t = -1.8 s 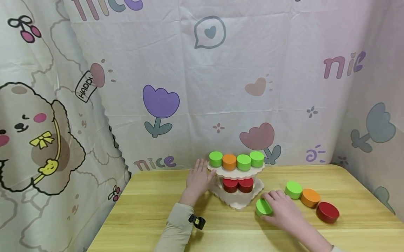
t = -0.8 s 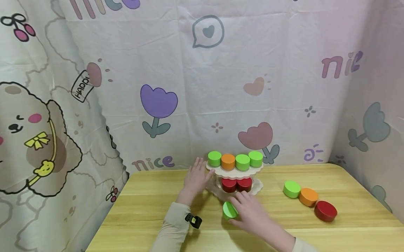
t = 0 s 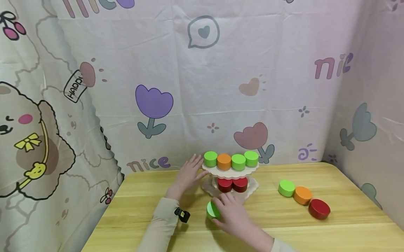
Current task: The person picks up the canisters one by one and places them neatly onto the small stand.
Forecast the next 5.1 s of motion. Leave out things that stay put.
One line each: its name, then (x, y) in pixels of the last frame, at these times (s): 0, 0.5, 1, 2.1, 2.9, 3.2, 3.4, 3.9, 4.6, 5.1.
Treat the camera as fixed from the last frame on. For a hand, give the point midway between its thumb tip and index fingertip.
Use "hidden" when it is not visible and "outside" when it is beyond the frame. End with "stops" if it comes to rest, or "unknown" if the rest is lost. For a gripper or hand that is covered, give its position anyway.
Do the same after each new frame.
green round canister: (215, 210) (210, 201) (207, 202) (213, 200) (213, 196) (213, 195) (212, 194) (212, 193) (212, 189) (212, 188)
right hand: (208, 213) (204, 203) (202, 203) (207, 203) (207, 200) (208, 200) (207, 200) (201, 206) (198, 206) (197, 206)

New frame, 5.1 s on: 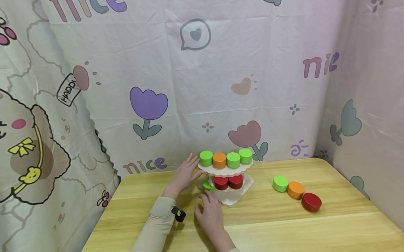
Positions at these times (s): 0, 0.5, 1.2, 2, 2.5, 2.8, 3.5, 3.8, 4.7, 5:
red round canister: (311, 202) (311, 202) (311, 202) (311, 202) (311, 202) (311, 202) (310, 202) (308, 204) (270, 206) (260, 206)
right hand: (194, 204) (196, 202) (214, 197) (258, 192) (292, 193) (303, 193) (307, 202) (303, 205) (265, 209) (255, 209)

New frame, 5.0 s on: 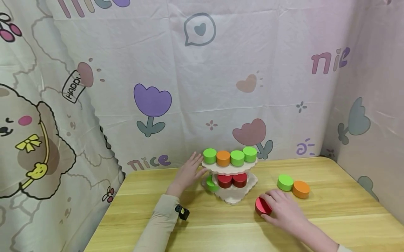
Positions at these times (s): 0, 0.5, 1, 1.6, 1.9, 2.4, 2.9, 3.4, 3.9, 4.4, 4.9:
red round canister: (264, 206) (248, 205) (240, 202) (235, 200) (232, 198) (230, 197) (230, 196) (227, 193) stops
right hand: (258, 208) (243, 207) (234, 204) (228, 203) (226, 203) (228, 202) (228, 210) (225, 207) (227, 207) (243, 204) (266, 200)

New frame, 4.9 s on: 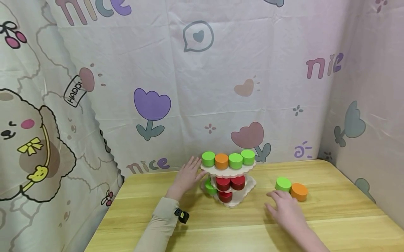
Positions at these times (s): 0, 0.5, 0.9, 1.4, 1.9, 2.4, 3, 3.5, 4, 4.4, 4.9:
orange round canister: (299, 192) (299, 192) (298, 190) (299, 191) (299, 191) (300, 191) (302, 186) (288, 183) (271, 186) (258, 192) (248, 194)
right hand: (264, 202) (284, 193) (293, 190) (297, 189) (300, 192) (302, 192) (303, 188) (289, 185) (270, 189) (257, 195) (248, 197)

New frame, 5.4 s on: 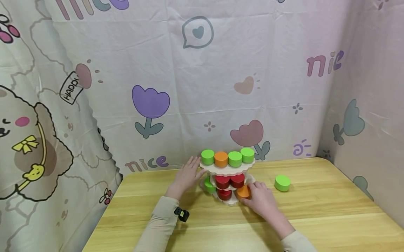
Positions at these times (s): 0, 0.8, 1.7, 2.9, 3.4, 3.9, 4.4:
right hand: (241, 194) (245, 198) (244, 196) (273, 177) (280, 179) (283, 184) (283, 185)

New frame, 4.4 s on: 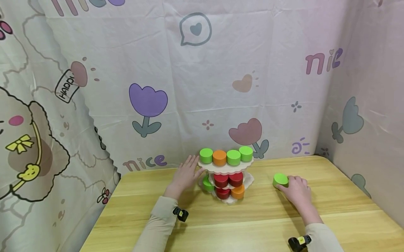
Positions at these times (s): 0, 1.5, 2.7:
green round canister: (280, 181) (260, 182) (249, 182)
right hand: (281, 183) (259, 184) (249, 183)

